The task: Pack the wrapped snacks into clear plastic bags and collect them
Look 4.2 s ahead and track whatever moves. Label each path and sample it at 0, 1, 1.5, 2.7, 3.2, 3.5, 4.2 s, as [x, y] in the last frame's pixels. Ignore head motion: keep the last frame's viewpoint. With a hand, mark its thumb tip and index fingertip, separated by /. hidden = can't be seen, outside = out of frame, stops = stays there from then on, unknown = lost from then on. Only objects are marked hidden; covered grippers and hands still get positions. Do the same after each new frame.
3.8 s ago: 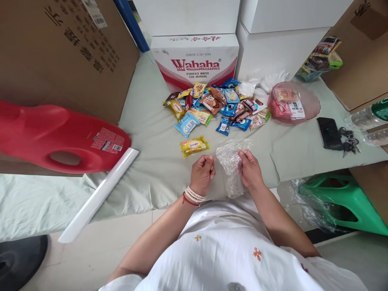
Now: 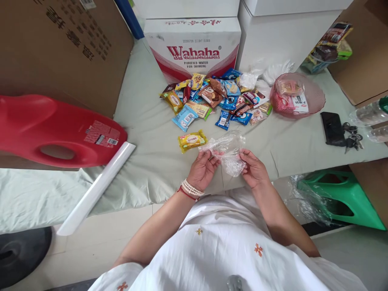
clear plastic bag: [229, 154] [235, 158] [238, 160] [247, 163] [237, 161] [241, 163] [243, 162]
left hand: [212, 149]/[208, 151] [213, 165]/[207, 150] [222, 161]/[218, 159] [228, 154]/[223, 158] [204, 152]/[202, 158] [222, 150]/[213, 146] [226, 151]/[217, 151]
right hand: [239, 154]/[241, 152] [264, 154]/[264, 156] [260, 159]/[261, 159] [277, 156]/[275, 150] [268, 142]/[270, 143] [261, 142]/[264, 145] [265, 141]/[266, 144]

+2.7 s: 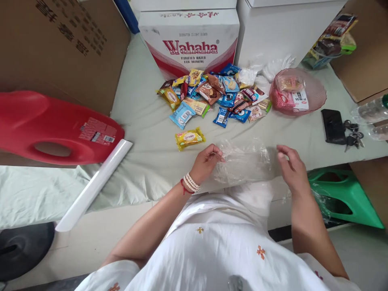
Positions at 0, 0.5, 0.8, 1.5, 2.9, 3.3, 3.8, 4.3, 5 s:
clear plastic bag: [244, 162] [234, 159] [238, 161] [240, 160] [235, 160] [237, 157] [234, 157] [236, 157] [235, 165]
dark blue snack packets: [223, 116] [223, 116] [223, 116] [223, 116] [223, 116] [223, 116] [223, 116] [223, 120] [226, 151]
left hand: [225, 153]/[221, 157] [201, 150]/[199, 157] [219, 148]/[211, 145] [223, 150]/[214, 149] [209, 158]/[211, 155] [217, 163]/[213, 147] [218, 164]/[214, 146] [218, 164]/[214, 147] [216, 162]/[211, 144]
right hand: [275, 154]/[274, 148] [265, 140]/[268, 142] [259, 140]/[262, 143] [263, 139]/[265, 142] [251, 132]/[251, 133] [266, 122]/[263, 123] [245, 122]/[245, 112] [224, 115]/[216, 115] [233, 156]/[228, 147]

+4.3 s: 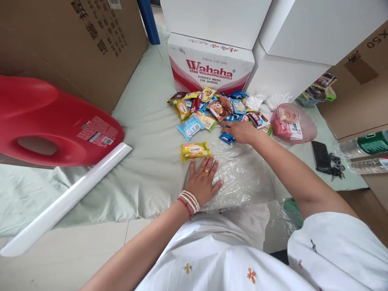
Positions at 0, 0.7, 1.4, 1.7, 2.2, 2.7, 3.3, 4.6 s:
clear plastic bag: [239, 176] [238, 184] [233, 182] [231, 179] [233, 169] [227, 166] [229, 163] [230, 167]
dark blue snack packets: [228, 137] [229, 169] [236, 169] [236, 168] [236, 168] [236, 168] [238, 167] [232, 167]
left hand: [222, 181]/[219, 163] [220, 179]/[216, 160] [203, 177]/[213, 166] [195, 195]/[215, 184] [206, 175]/[206, 180] [214, 185]/[222, 176] [228, 175]/[240, 168] [207, 179]/[215, 176]
right hand: [231, 133]/[222, 132] [237, 175]/[232, 164] [243, 180]/[241, 163] [253, 202]/[248, 195] [258, 166]/[255, 168] [246, 159]/[251, 166] [234, 150]/[232, 136] [239, 173]/[229, 173]

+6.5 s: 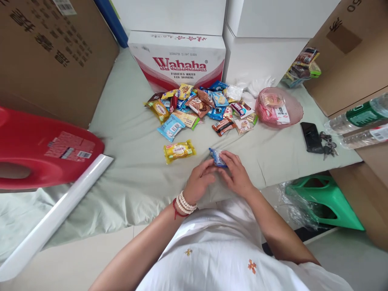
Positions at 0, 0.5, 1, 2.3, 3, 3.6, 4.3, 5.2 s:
clear plastic bag: [218, 158] [288, 110] [282, 112] [287, 112] stops
dark blue snack packets: [218, 158] [289, 110] [282, 112] [287, 112] stops
clear plastic bag: [234, 93] [234, 93] [234, 93] [213, 171] [215, 179] [209, 178] [218, 175] [214, 174]
left hand: [217, 177]/[221, 161] [187, 194]/[192, 192] [176, 197]/[182, 192] [209, 171]/[205, 174] [197, 181]/[196, 185] [202, 190]/[201, 191] [211, 181]/[209, 183] [208, 183]/[199, 185]
right hand: [219, 170]/[215, 156] [299, 100]/[291, 101] [297, 102]/[295, 99] [212, 175]/[209, 176] [235, 163]/[236, 170] [208, 177]/[210, 180] [215, 186]/[217, 190] [224, 180]/[223, 181]

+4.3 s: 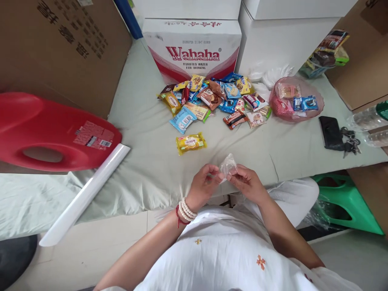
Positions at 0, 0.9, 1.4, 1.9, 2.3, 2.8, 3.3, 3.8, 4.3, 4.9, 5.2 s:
clear plastic bag: [228, 167] [222, 166] [218, 172] [218, 182] [223, 178] [223, 176] [221, 169] [221, 166] [220, 165] [219, 170] [216, 165]
left hand: [223, 173]/[220, 175] [219, 174]/[211, 176] [213, 160]/[209, 164] [214, 171]/[205, 178] [215, 175]/[206, 181] [218, 171]/[217, 180] [207, 161]/[216, 165] [200, 158]/[212, 161] [197, 155]/[208, 157] [201, 158]/[214, 157] [192, 157]/[203, 154]
right hand: [226, 178]/[228, 182] [235, 173]/[234, 173] [234, 186]/[231, 184] [243, 161]/[243, 166] [243, 169]/[242, 175] [234, 168]/[234, 166] [242, 161]/[240, 164] [239, 156]/[242, 160] [239, 156]/[242, 161] [224, 165]/[227, 159] [237, 154]/[238, 156]

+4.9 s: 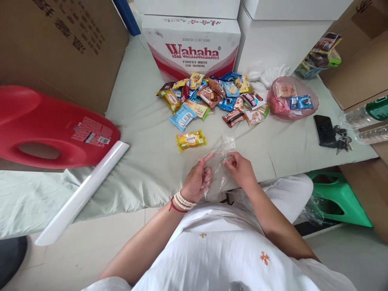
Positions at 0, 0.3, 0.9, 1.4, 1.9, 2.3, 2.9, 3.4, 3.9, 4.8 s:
clear plastic bag: [218, 167] [214, 162] [214, 164] [215, 170] [212, 172] [211, 174] [222, 174] [221, 166] [215, 158] [219, 160]
left hand: [203, 154]/[214, 154] [194, 153]/[204, 151] [198, 158]/[207, 153] [197, 167]/[201, 163] [199, 144]/[204, 157] [216, 148]/[205, 157] [214, 160]/[224, 152] [191, 148]/[198, 144] [181, 134]/[197, 138] [203, 156]/[199, 156]
right hand: [224, 161]/[227, 156] [238, 150]/[238, 153] [219, 155]/[224, 158] [243, 152]/[246, 155] [237, 167]/[237, 168] [238, 173]/[235, 175] [235, 169]/[221, 156] [250, 155]/[253, 154] [238, 152]/[233, 142] [250, 142]/[252, 144]

